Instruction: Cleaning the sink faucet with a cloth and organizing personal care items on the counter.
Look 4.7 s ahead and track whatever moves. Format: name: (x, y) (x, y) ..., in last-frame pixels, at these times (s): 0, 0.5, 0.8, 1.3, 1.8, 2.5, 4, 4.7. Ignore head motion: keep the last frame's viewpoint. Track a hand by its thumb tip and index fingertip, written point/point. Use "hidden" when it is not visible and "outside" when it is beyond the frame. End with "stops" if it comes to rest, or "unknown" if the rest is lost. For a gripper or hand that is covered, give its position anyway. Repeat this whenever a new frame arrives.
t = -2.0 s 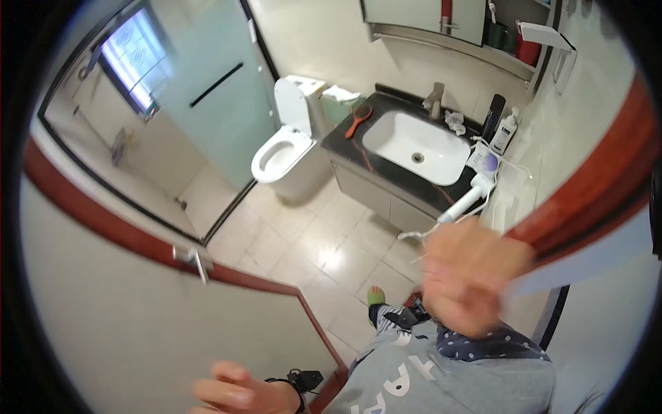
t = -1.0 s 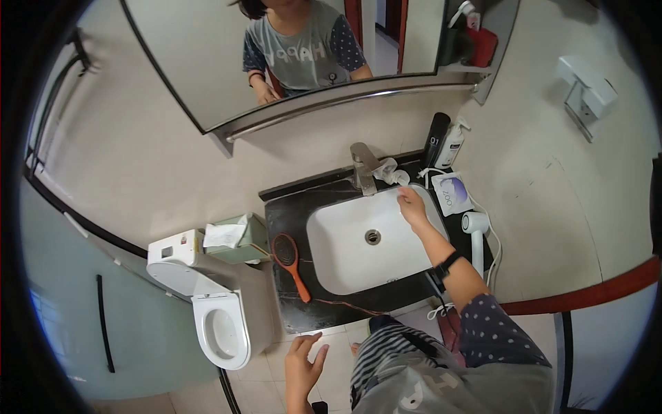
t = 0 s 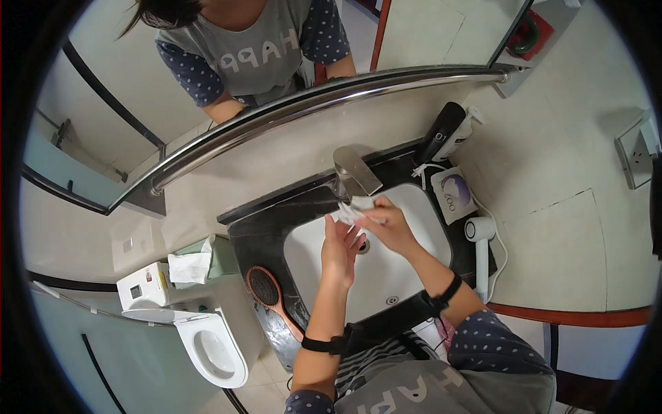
white cleaning cloth: (352, 211) (354, 214) (348, 191) (351, 170) (358, 162) (340, 185) (359, 155) (333, 158)
left hand: (323, 216)/(349, 213) (329, 215)/(352, 214) (330, 215)/(351, 213) (360, 204)/(355, 194) (366, 201)/(363, 194) (333, 188)/(328, 182) (353, 151)/(348, 143) (331, 146)/(320, 152)
right hand: (359, 220)/(356, 213) (361, 222)/(361, 215) (352, 193)/(352, 190) (361, 175)/(356, 165) (367, 177)/(369, 165) (396, 207)/(398, 179) (362, 213)/(364, 198) (357, 215)/(357, 197)

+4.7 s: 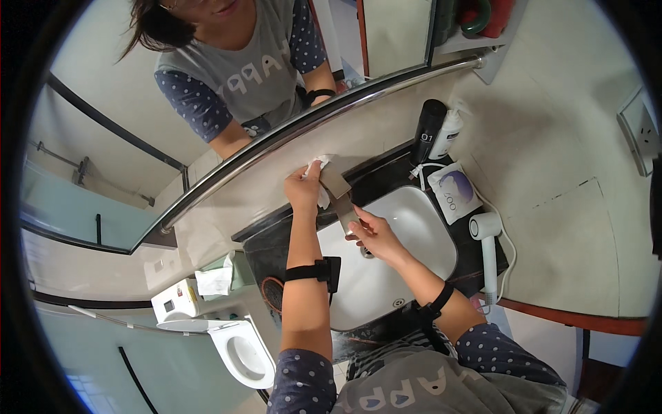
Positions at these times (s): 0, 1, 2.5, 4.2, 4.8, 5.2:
white cleaning cloth: (321, 174) (366, 254) (351, 247) (357, 255) (372, 250) (359, 244)
left hand: (319, 162)/(311, 168) (358, 250)/(361, 245) (351, 249)/(357, 255) (352, 244)/(367, 242) (354, 242)/(369, 235) (368, 254)/(361, 250)
right hand: (350, 225)/(352, 207) (379, 242)/(375, 237) (357, 235)/(354, 237) (351, 262)/(360, 268) (368, 223)/(363, 233) (361, 232)/(352, 235)

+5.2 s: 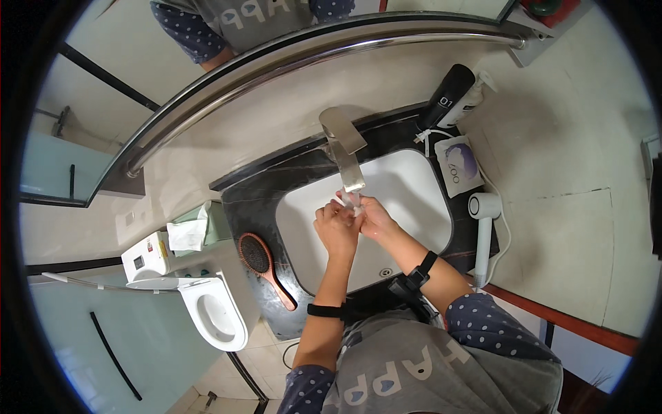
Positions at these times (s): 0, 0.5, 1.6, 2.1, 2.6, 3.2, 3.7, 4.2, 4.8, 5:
white cleaning cloth: (351, 205) (355, 204) (363, 223) (401, 204) (333, 112) (334, 116) (373, 134) (332, 136) (360, 140) (361, 147)
left hand: (360, 216)/(353, 212) (344, 241)/(342, 239) (351, 151)/(354, 160) (365, 148)/(367, 154) (364, 151)/(368, 149) (363, 154)/(365, 161) (352, 156)/(359, 158) (365, 153)/(346, 150) (367, 150)/(336, 154) (363, 149)/(331, 153)
right hand: (355, 192)/(344, 193) (357, 189)/(356, 193) (362, 198)/(360, 217) (400, 187)/(390, 197) (331, 110)/(335, 103) (332, 112)/(334, 106) (375, 129)/(372, 130) (336, 140)/(337, 129) (363, 122)/(348, 134) (361, 131)/(353, 146)

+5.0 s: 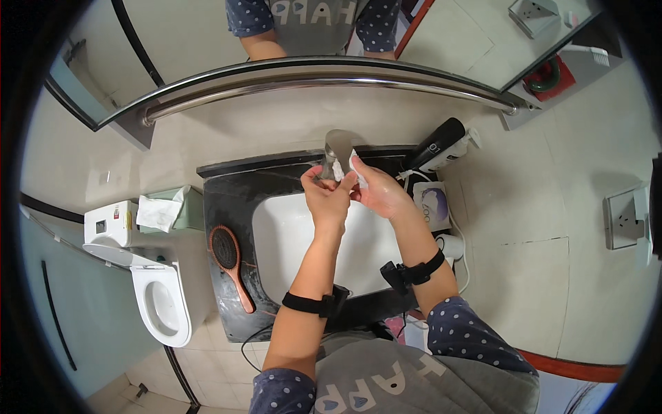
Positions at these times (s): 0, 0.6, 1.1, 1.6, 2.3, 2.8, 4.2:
white cleaning cloth: (353, 170) (365, 214) (322, 141) (326, 155) (329, 156) (323, 228) (327, 140)
left hand: (353, 172)/(322, 169) (354, 213)/(352, 209) (318, 151)/(312, 138) (340, 168)/(340, 161) (338, 167)/(336, 166) (325, 231)/(323, 226) (324, 147)/(333, 137)
right hand: (357, 155)/(345, 167) (375, 211)/(368, 219) (352, 201)/(363, 179) (348, 200)/(347, 183) (371, 215)/(363, 199) (380, 231)/(370, 217) (369, 225)/(359, 215)

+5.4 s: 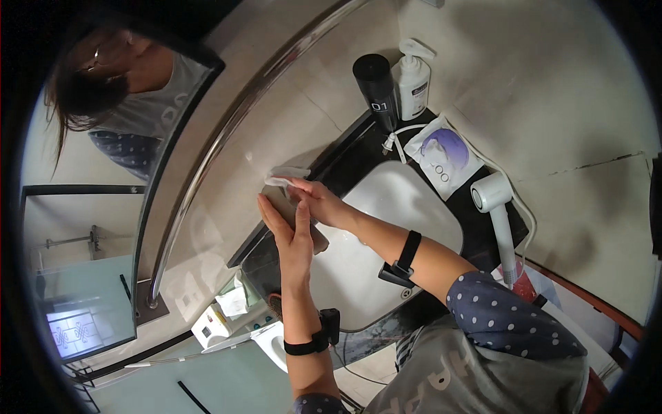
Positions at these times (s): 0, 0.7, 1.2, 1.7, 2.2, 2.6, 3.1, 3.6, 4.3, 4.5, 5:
white cleaning cloth: (286, 177) (293, 190) (307, 195) (298, 184) (323, 190) (310, 197) (350, 187) (312, 216) (304, 211) (297, 215) (317, 256)
left hand: (293, 204)/(261, 194) (301, 215)/(264, 192) (300, 213)/(264, 190) (299, 211)/(266, 189) (273, 230)/(247, 214) (326, 316)/(315, 301) (342, 324)/(337, 312) (336, 331)/(333, 320) (314, 337)/(312, 329) (307, 341)/(302, 332) (312, 312)/(309, 301)
right hand: (294, 192)/(278, 180) (292, 205)/(284, 183) (318, 200)/(292, 182) (299, 198)/(289, 195) (339, 202)/(324, 191) (315, 194)/(317, 184) (357, 180)/(361, 171) (321, 231)/(306, 208) (301, 223)/(309, 193) (294, 217)/(306, 196) (319, 257)/(305, 248)

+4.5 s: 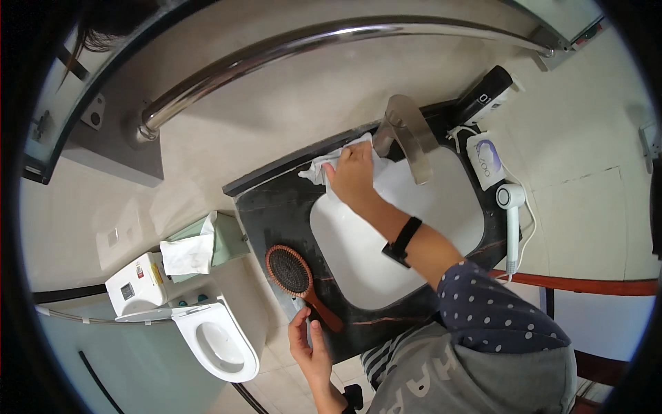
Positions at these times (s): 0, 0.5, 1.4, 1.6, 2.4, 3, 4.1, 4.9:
white cleaning cloth: (331, 166) (357, 211) (348, 129) (367, 100) (379, 83) hidden (306, 135) (309, 159)
left hand: (314, 322)/(306, 310) (348, 276)/(339, 262) (335, 136)/(365, 116) (341, 105)/(381, 87) (353, 95)/(381, 69) (291, 73)/(253, 72) (329, 130)/(297, 135) (299, 174)/(301, 152)
right hand: (327, 166)/(351, 149) (359, 214)/(347, 198) (430, 240)/(423, 228) (434, 231)/(426, 221) (444, 233)/(437, 220) (444, 230)/(436, 220) (449, 240)/(442, 235) (441, 246)/(434, 241)

